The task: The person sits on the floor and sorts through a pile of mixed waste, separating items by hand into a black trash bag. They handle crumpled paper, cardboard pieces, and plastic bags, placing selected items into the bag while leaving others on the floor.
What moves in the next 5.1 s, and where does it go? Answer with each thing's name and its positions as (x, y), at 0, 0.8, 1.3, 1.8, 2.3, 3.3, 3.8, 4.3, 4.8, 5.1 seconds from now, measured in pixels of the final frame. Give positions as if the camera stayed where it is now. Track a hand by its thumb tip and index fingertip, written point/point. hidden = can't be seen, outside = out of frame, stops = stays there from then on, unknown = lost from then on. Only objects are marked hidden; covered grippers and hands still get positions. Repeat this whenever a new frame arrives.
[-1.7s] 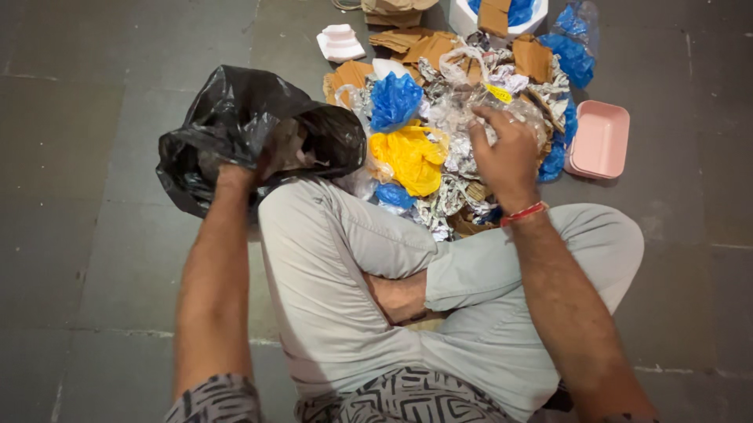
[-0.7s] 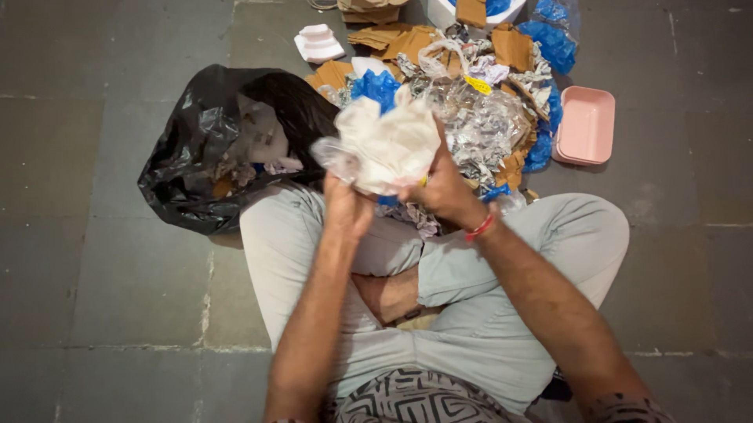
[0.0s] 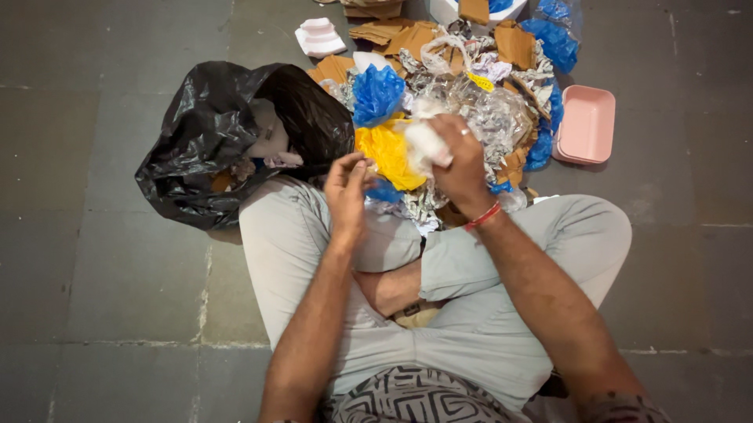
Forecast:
black trash bag: (239, 143) (218, 139) (234, 136) (197, 112) (229, 130) (238, 128) (251, 130) (251, 130) (251, 130) (258, 126)
white plastic bag: (426, 143) (401, 153) stops
crumpled white paper ball: hidden hidden hidden hidden hidden hidden (379, 176) (437, 135) (407, 119) (407, 119)
left hand: (360, 162)/(361, 152) (167, 105)/(99, 36) (195, 135)/(172, 128) (101, 103)/(120, 90) (198, 153)/(175, 126) (233, 160)/(219, 142) (366, 155)/(389, 153) (331, 168)/(307, 158) (324, 147)/(309, 157) (234, 179)/(257, 199)
right hand: (426, 149)/(426, 128) (410, 147)/(417, 119) (268, 115)/(293, 93) (288, 97)/(274, 92) (294, 146)/(311, 136) (300, 143)/(285, 109) (388, 201)/(374, 164) (422, 170)/(426, 136) (431, 142)/(429, 133) (420, 135)/(420, 122)

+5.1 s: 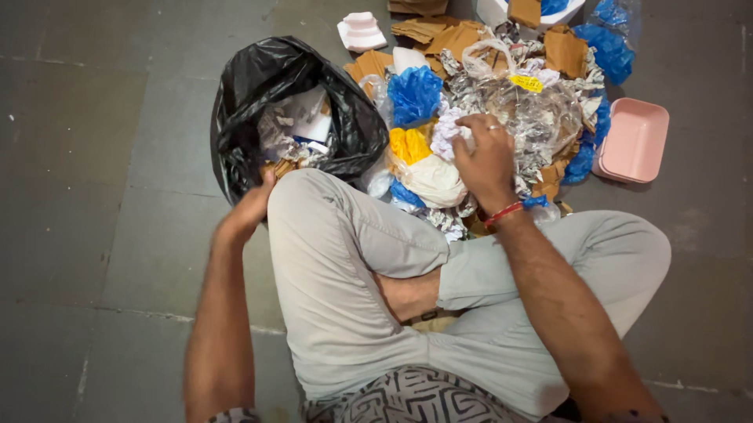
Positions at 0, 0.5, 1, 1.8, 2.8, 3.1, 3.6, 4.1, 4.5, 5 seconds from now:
small off-white crumpled scrap: hidden hidden (265, 100) (426, 165) (466, 139) stops
corrugated cardboard scrap with paper bits: hidden hidden hidden hidden hidden (330, 117) (423, 172) (496, 127) (517, 133) (524, 136)
left hand: (267, 168)/(287, 189) (319, 164)/(301, 153) (292, 127)/(285, 112) (420, 166)/(429, 155) (322, 139)/(320, 136) (322, 115)/(308, 105) (417, 161)/(415, 146) (391, 162)/(397, 146) (292, 158)/(277, 148) (277, 162)/(272, 156)
right hand: (456, 139)/(458, 126) (458, 141)/(461, 130) (461, 143)/(464, 128) (432, 167)/(428, 149) (471, 136)/(494, 99) (471, 135)/(493, 101) (412, 189)/(423, 145) (488, 134)/(489, 111) (501, 132)/(532, 111) (512, 118)/(533, 100)

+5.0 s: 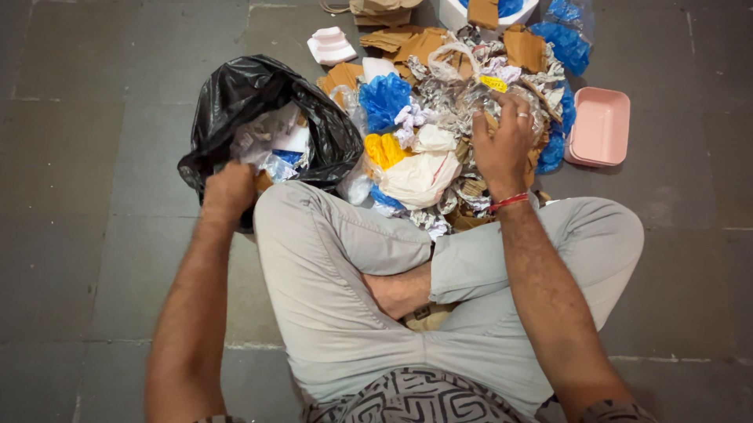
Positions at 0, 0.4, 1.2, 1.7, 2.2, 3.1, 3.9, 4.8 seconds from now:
black trash bag: (271, 135) (271, 135) (271, 135) (269, 134) (271, 132) (272, 135) (248, 135) (252, 133)
torn brown cardboard piece: (261, 181) (283, 122) (417, 142) hidden hidden hidden hidden hidden
cardboard piece with white paper: hidden hidden hidden hidden hidden (386, 158) (417, 165) hidden
left hand: (256, 178)/(251, 172) (281, 128)/(275, 119) (382, 175)/(383, 157) (259, 182)/(241, 173) (233, 169)/(230, 167) (391, 164)/(381, 145) (220, 139)/(159, 98) (258, 147)/(252, 142)
right hand: (478, 115)/(495, 96) (467, 119)/(474, 100) (433, 152)/(420, 138) (423, 167)/(411, 142) (428, 157)/(418, 140) (388, 173)/(397, 137) (410, 181)/(409, 167) (406, 169)/(402, 160)

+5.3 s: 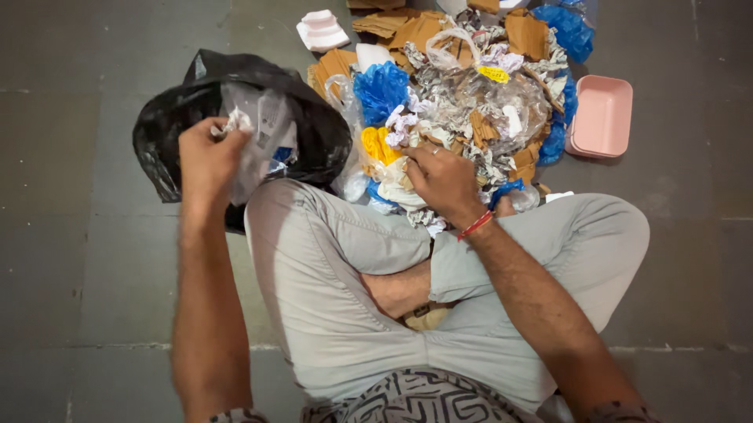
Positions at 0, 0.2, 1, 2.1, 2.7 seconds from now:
translucent plastic bag: (256, 135) (291, 159) (478, 119) (419, 131) (417, 128)
left hand: (246, 131)/(245, 126) (278, 155)/(280, 147) (392, 162)/(390, 152) (290, 122)/(268, 114) (259, 125)/(252, 117)
right hand: (407, 162)/(403, 153) (396, 175)/(399, 141) (498, 128)/(493, 114) (437, 137)/(440, 118) (437, 133)/(441, 116)

